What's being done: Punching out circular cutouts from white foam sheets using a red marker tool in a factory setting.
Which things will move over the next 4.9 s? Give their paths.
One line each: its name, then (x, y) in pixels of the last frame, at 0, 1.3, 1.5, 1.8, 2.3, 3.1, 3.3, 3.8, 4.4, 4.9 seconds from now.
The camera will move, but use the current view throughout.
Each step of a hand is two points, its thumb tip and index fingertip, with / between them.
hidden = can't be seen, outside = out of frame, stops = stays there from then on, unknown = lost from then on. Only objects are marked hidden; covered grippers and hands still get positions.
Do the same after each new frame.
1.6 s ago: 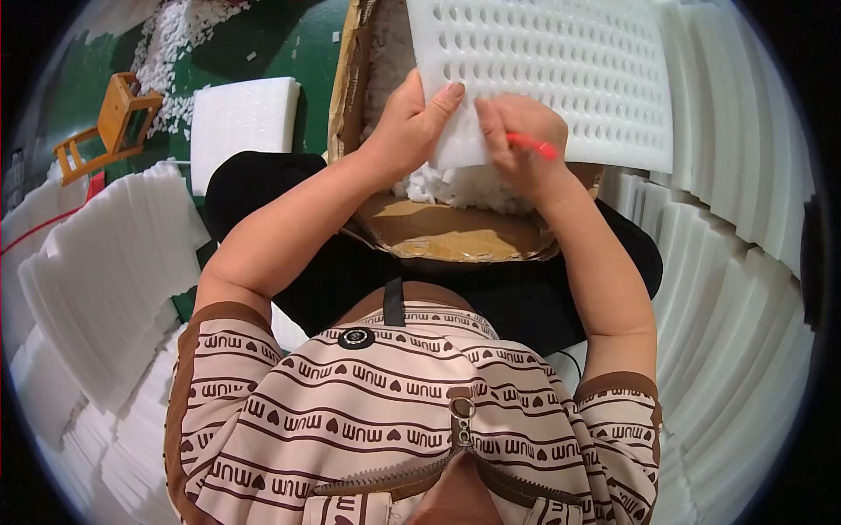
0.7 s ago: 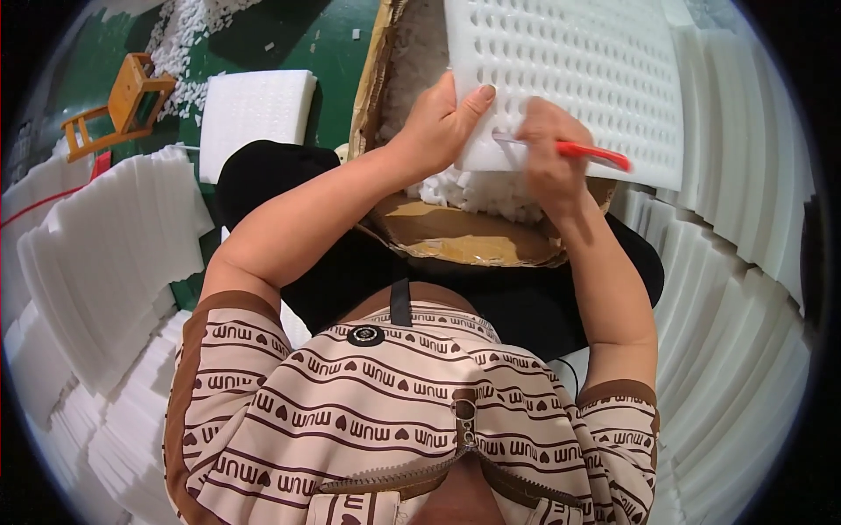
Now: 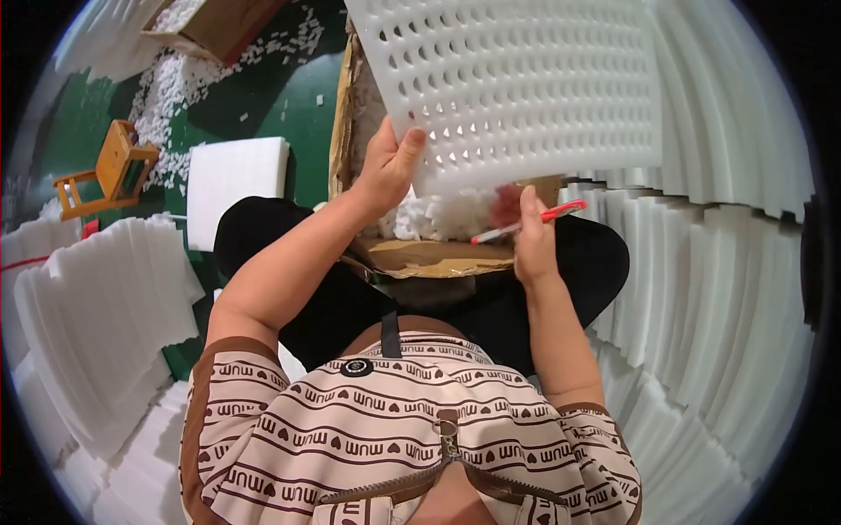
white perforated foam sheet: (519, 72) (495, 51) (477, 45) (450, 72) (498, 89) (456, 91) (479, 117) (484, 117) (487, 120) (491, 122)
red pen: (531, 220) (550, 232) (537, 228) (550, 235) (685, 136) (560, 129) (547, 120) (495, 155) (536, 128) (495, 157)
left hand: (423, 131)/(428, 116) (389, 113)/(413, 102) (387, 120)/(414, 111) (328, 97)/(374, 78) (316, 94)/(377, 89) (392, 132)/(401, 120) (406, 124)/(412, 118) (413, 129)/(423, 125) (420, 138)/(428, 128) (426, 139)/(429, 127)
right hand: (533, 181)/(507, 188) (527, 201)/(520, 191) (511, 199)/(516, 181) (529, 211)/(530, 191) (658, 119)/(647, 114) (551, 96)/(524, 133) (548, 81)/(521, 116) (490, 126)/(489, 149) (504, 105)/(503, 134) (466, 125)/(481, 150)

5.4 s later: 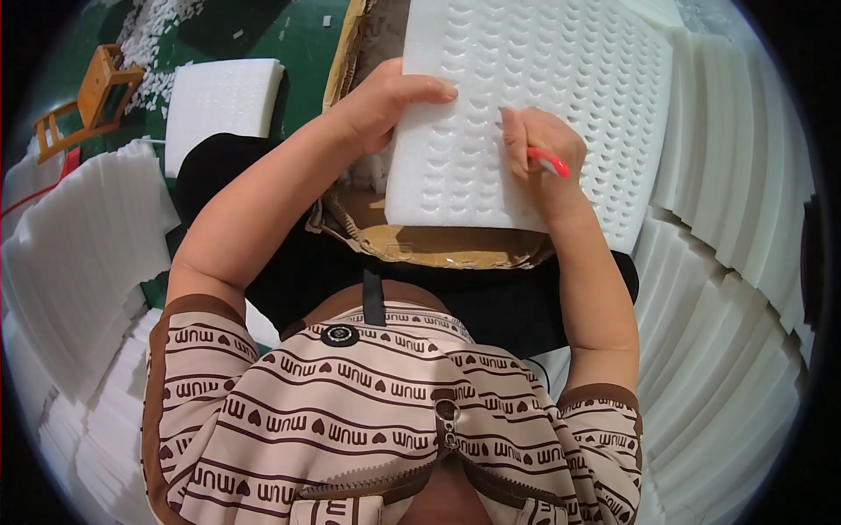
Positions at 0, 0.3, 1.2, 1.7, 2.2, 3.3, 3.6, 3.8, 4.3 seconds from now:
white perforated foam sheet: (536, 100) (537, 99) (548, 100) (551, 101) (545, 97) (550, 99) (554, 103) (557, 112) (561, 105)
red pen: (539, 155) (574, 158) (535, 120) (548, 125) (591, 141) (607, 155) (606, 169) (531, 169) (562, 165)
left hand: (450, 98)/(455, 80) (454, 96)/(457, 82) (464, 73)/(466, 90) (463, 69)/(462, 110) (455, 68)/(457, 97) (465, 92)/(460, 87) (474, 104)/(471, 96) stops
right hand: (531, 123)/(524, 146) (525, 120)/(523, 147) (504, 86)/(503, 114) (492, 95)/(490, 117) (560, 99)/(541, 131) (591, 114)/(566, 149) (580, 129)/(561, 160) (520, 126)/(523, 155) (515, 133)/(518, 153)

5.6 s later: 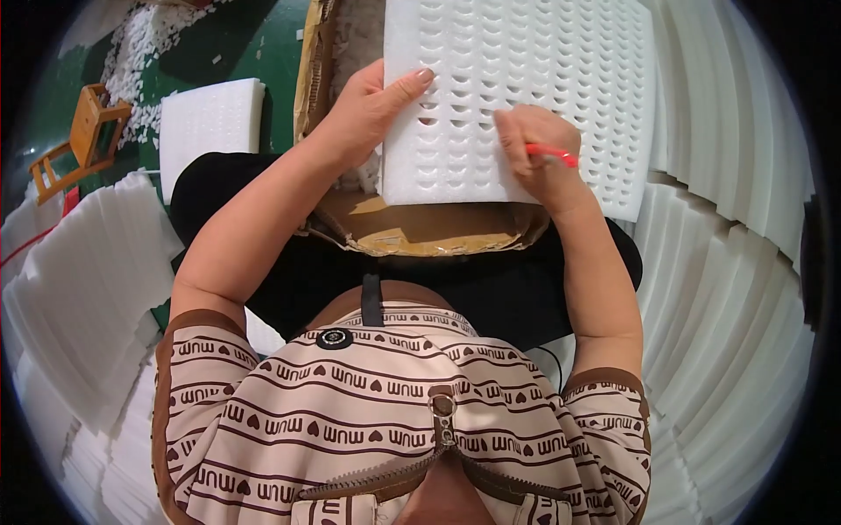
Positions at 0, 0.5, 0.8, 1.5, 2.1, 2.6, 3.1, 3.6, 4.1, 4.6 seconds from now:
white perforated foam sheet: (523, 81) (523, 80) (525, 81) (533, 78) (537, 64) stops
red pen: (539, 150) (545, 149) (519, 146) (490, 156) (596, 129) (584, 142) (500, 134) (520, 127) (588, 150) (515, 146)
left hand: (428, 80)/(431, 82) (438, 80)/(439, 83) (443, 81)/(440, 84) (451, 85)/(447, 88) (423, 79)/(428, 77) (432, 88)/(435, 83) (442, 86)/(445, 91) (439, 87)/(436, 93) (438, 99)/(443, 94) (448, 102)/(455, 92)
right hand: (519, 118)/(522, 143) (505, 119)/(508, 147) (485, 120)/(490, 145) (458, 125)/(460, 138) (581, 87)/(559, 126) (537, 103)/(532, 139) (480, 103)/(484, 126) (489, 97)/(489, 129) (557, 111)/(549, 145) (506, 112)/(503, 137)

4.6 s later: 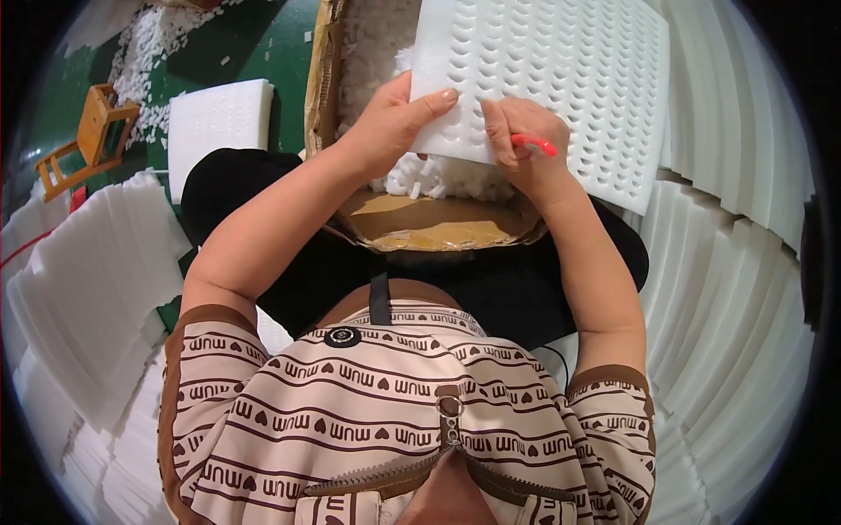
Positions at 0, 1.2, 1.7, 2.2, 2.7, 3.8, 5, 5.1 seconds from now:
white perforated foam sheet: (544, 63) (545, 49) (542, 49) (548, 51) (545, 54) outside (515, 39) (506, 37)
red pen: (523, 140) (598, 137) (572, 145) (585, 145) (510, 139) (554, 161) (517, 207) (524, 215)
left hand: (456, 97)/(463, 88) (448, 89)/(446, 82) (443, 88)/(445, 79) (450, 86)/(452, 76) (456, 91)/(455, 85) (423, 80)/(428, 52) (400, 30)/(419, 24) (399, 35)/(417, 28)
right hand: (514, 107)/(511, 132) (582, 99)/(560, 135) (527, 110)/(534, 139) (539, 105)/(539, 132) (501, 113)/(500, 130) (563, 128)/(535, 112) (491, 187)/(469, 200) (506, 181)/(481, 200)

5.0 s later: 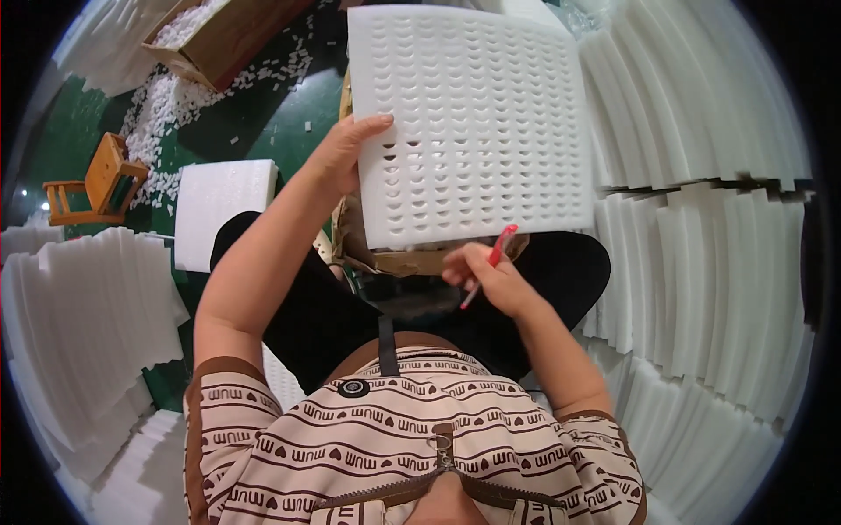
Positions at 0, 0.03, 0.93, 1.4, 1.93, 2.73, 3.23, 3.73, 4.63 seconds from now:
white perforated foam sheet: (473, 125) (466, 124) (480, 162) (487, 163) (489, 162) (485, 160) (480, 167) (483, 168) (488, 161)
red pen: (489, 265) (496, 269) (548, 159) (527, 165) (491, 174) (469, 179) (557, 154) (501, 168) (523, 165)
left hand: (388, 125)/(399, 119) (387, 128)/(398, 123) (408, 163)/(409, 157) (420, 165)/(418, 158) (420, 162)/(425, 159) (416, 166)/(425, 165) (420, 177)/(420, 168) (423, 185)/(422, 170) (434, 188)/(428, 166)
right hand: (465, 251)/(448, 265) (477, 243)/(458, 263) (477, 144)/(489, 167) (490, 147)/(491, 168) (467, 146)/(477, 170) (444, 155)/(447, 174) (541, 126)/(531, 153) (491, 140)/(498, 166) (492, 135)/(491, 164)

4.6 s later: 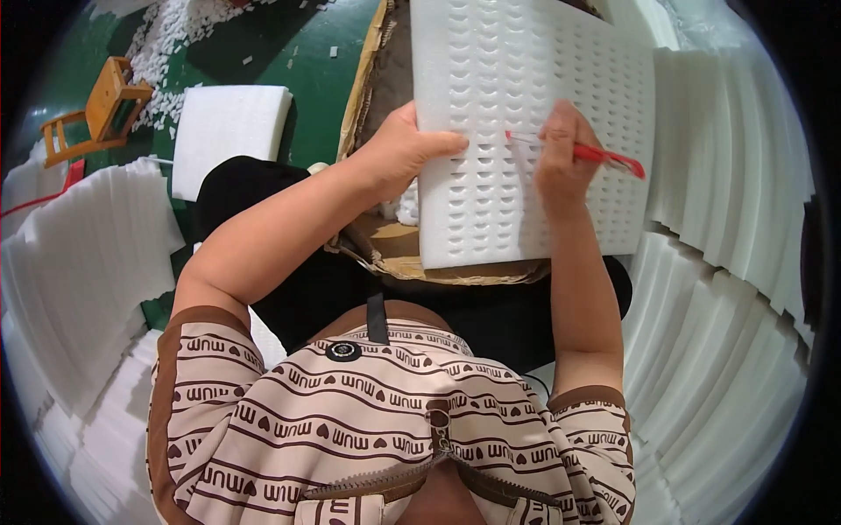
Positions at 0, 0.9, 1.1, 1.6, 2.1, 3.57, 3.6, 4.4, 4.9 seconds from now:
red pen: (576, 150) (615, 145) (611, 140) (604, 143) (564, 139) (595, 129) (570, 129) (543, 129) (568, 137)
left hand: (469, 148)/(465, 118) (454, 146)/(456, 121) (460, 134)/(458, 119) (462, 136)/(460, 119) (467, 147)/(465, 127) (465, 132)/(464, 114) (465, 134)/(465, 115) (468, 138)/(467, 121) (473, 148)/(471, 122)
right hand: (549, 105)/(540, 137) (596, 106)/(582, 133) (611, 108)/(593, 130) (554, 102)/(545, 119) (518, 104)/(517, 119) (576, 94)/(565, 123) (566, 94)/(560, 123) (538, 93)/(530, 113) (525, 105)/(522, 129)

